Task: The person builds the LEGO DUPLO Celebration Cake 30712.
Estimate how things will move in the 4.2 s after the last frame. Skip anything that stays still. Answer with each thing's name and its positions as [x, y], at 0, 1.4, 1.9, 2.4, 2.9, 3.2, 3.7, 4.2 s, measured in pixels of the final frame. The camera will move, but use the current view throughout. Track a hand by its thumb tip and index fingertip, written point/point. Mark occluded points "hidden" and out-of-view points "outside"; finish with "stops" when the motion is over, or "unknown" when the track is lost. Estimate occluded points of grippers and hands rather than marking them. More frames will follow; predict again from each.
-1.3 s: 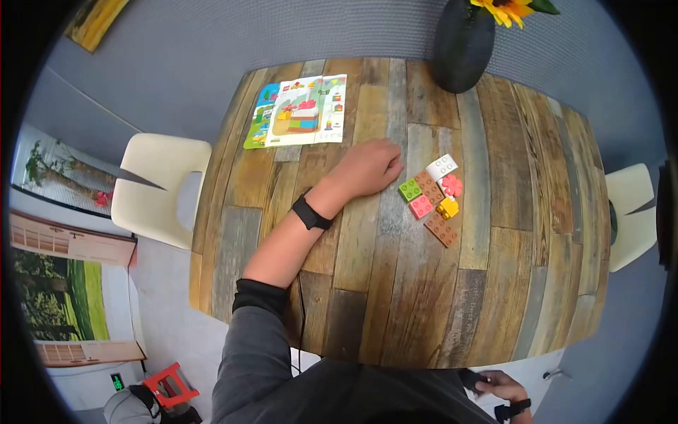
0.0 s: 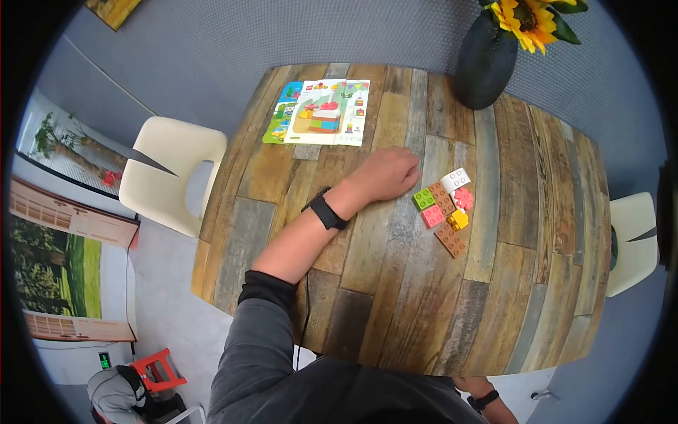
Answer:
lime green square brick: [424, 198] [424, 198] [420, 184] [420, 187] [418, 193] [419, 189] [431, 190] [431, 191]
pink square brick with number 2: [433, 216] [424, 219] [429, 212] [446, 198] [448, 197] stops
left hand: [417, 172]/[407, 169] [411, 170]/[413, 165] [416, 196]/[433, 182] [425, 198]/[441, 183] [428, 205]/[434, 188] [428, 202]/[431, 186] [434, 204]/[440, 182] [436, 203]/[432, 183]
right hand: [449, 375]/[449, 364] [433, 228]/[431, 208] [437, 218]/[434, 202] [442, 205]/[448, 180] stops

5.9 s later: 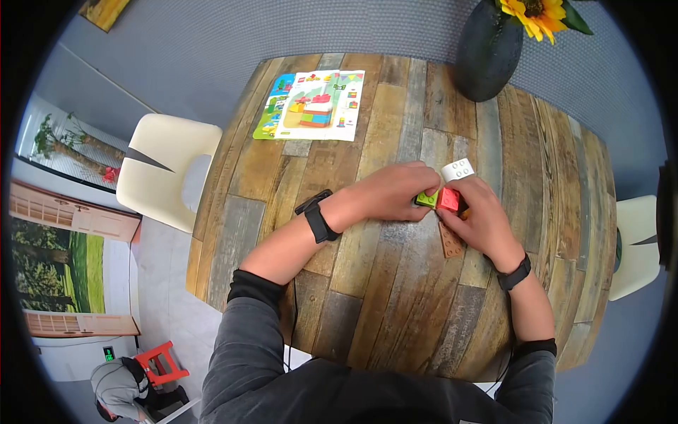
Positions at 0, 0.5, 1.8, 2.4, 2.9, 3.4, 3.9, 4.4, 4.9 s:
brown 2x4 plate: [450, 240] [450, 240] [450, 240] [450, 240] [450, 240] [445, 235] [446, 250] [439, 250] [463, 203]
left hand: [426, 207]/[426, 189] [430, 208]/[435, 189] [438, 216]/[438, 193] [441, 211]/[441, 200] [435, 212]/[444, 197] [436, 209]/[445, 194] stops
right hand: [443, 208]/[449, 186] [444, 209]/[449, 188] [446, 213]/[455, 193] [446, 213]/[453, 192] [448, 213]/[455, 188] [439, 270]/[439, 243] [447, 259]/[450, 235] [449, 252]/[442, 233] [465, 212]/[470, 189]

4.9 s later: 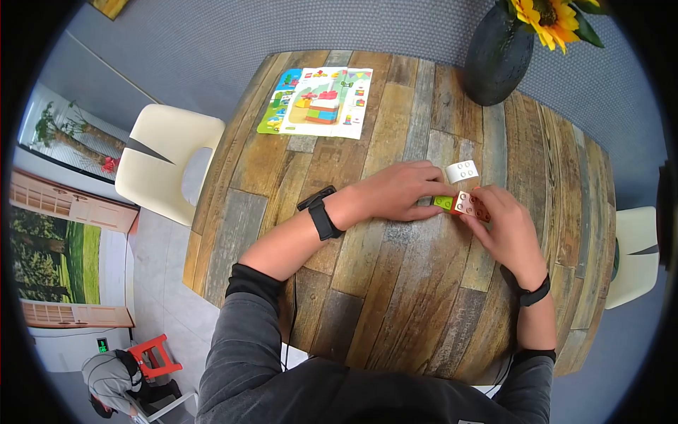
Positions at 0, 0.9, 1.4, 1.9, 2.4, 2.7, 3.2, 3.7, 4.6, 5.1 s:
left hand: [437, 210]/[453, 193] [437, 211]/[442, 188] stops
right hand: [470, 215]/[475, 193] [461, 216]/[469, 200] [460, 212]/[468, 193] [455, 213]/[461, 191] [457, 206]/[463, 190] [458, 205]/[462, 191] [460, 203]/[465, 191] [460, 204]/[466, 192] [453, 210]/[459, 185] [452, 214]/[458, 189]

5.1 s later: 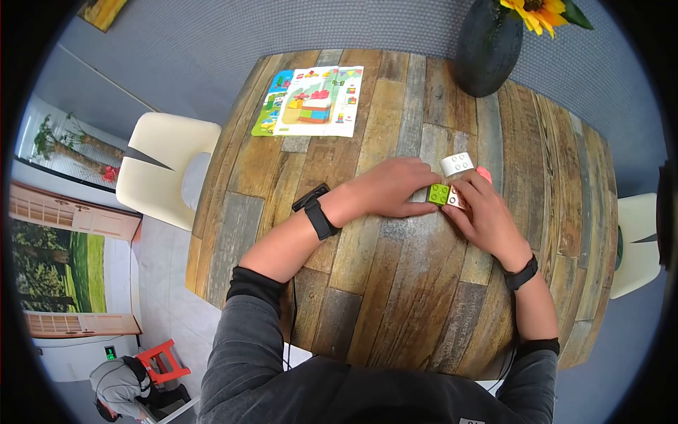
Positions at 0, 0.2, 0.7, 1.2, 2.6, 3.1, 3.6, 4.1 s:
right hand: [447, 207]/[452, 182] [448, 209]/[454, 182] [455, 200]/[456, 167] [449, 203]/[458, 189] [448, 209]/[447, 181] stops

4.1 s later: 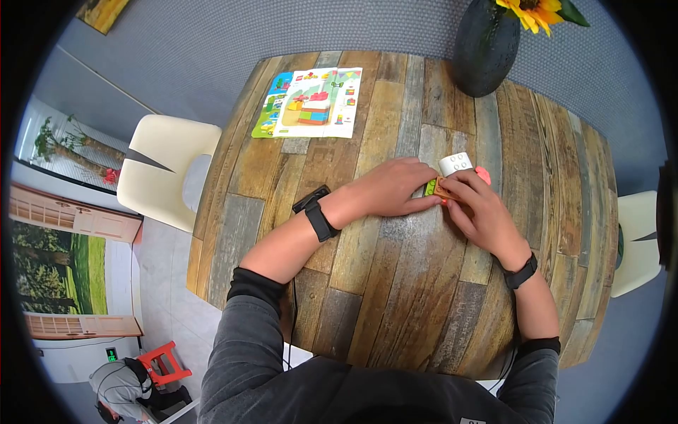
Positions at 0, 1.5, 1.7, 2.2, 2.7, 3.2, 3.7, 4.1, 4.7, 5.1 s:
right hand: [450, 202]/[445, 182] [447, 207]/[448, 184] [447, 208]/[449, 183] [449, 205]/[450, 185] [451, 205]/[448, 183] [458, 188]/[456, 180] [454, 194]/[455, 184] [455, 194]/[451, 184] [453, 193]/[453, 169] [464, 184]/[461, 167]

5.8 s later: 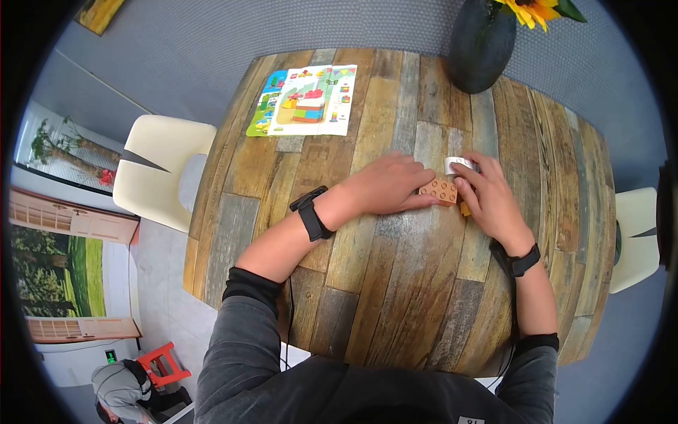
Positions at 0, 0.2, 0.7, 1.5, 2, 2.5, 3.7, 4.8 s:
right hand: [459, 180]/[458, 163] [459, 181]/[457, 163] [459, 181]/[457, 165] [440, 208]/[447, 177] [438, 210]/[445, 180] [440, 212]/[445, 182] [467, 176]/[462, 160] [462, 175]/[461, 159]

